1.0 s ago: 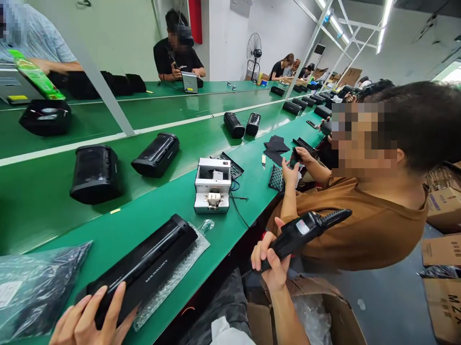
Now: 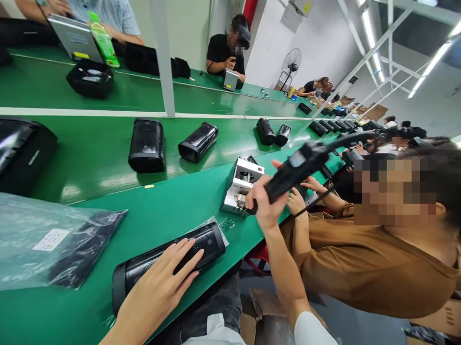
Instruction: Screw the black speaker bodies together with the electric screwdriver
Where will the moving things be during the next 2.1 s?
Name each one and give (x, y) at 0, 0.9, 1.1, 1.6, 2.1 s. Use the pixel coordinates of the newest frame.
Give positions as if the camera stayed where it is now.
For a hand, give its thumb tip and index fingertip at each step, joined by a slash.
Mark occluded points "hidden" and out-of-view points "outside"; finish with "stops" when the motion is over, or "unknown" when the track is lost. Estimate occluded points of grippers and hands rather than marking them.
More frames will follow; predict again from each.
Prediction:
black electric screwdriver: (285, 179) (248, 202) (246, 210) (327, 199) (274, 170)
right hand: (253, 182)/(259, 180) (209, 206)/(220, 195) (207, 215)/(218, 207) (264, 192)/(263, 201) (249, 178)/(261, 176)

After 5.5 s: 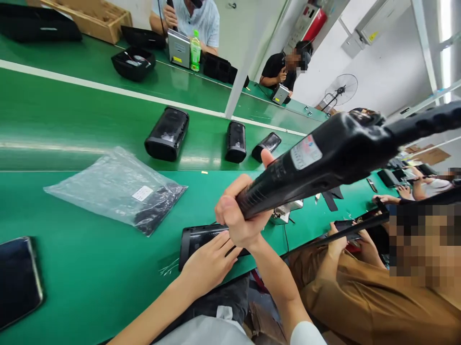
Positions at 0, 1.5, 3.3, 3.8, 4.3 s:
black electric screwdriver: (299, 170) (357, 202) (198, 204) (283, 200) (362, 196)
long black speaker body: (215, 246) (218, 241) (224, 243) (220, 243) (211, 233)
left hand: (234, 255)/(242, 248) (231, 253)/(241, 241) (231, 257)/(244, 241) (227, 253)/(242, 237) (218, 240)/(239, 222)
right hand: (220, 198)/(223, 218) (299, 200)/(300, 187) (148, 225)/(179, 216) unknown

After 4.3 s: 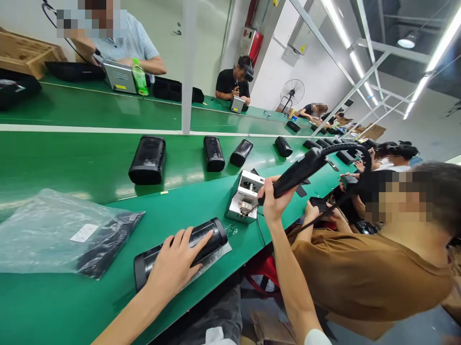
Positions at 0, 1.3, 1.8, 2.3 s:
black electric screwdriver: (291, 178) hidden hidden (317, 223)
long black speaker body: (181, 253) (184, 258) (186, 261) (182, 259)
left hand: (191, 258)/(209, 233) (200, 259)/(212, 235) (208, 266)/(215, 239) (200, 260)/(212, 236)

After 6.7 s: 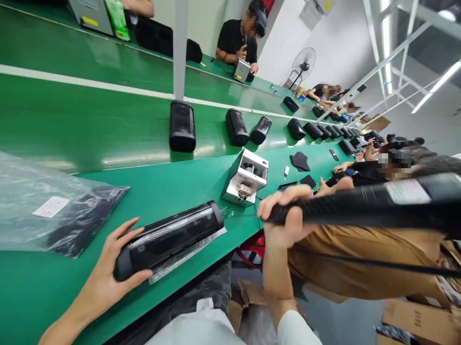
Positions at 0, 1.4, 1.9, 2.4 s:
long black speaker body: (169, 240) (179, 237) (190, 237) (174, 240)
left hand: (147, 257)/(141, 228) (164, 264)/(151, 237) (174, 273)/(155, 245) (160, 264)/(146, 241)

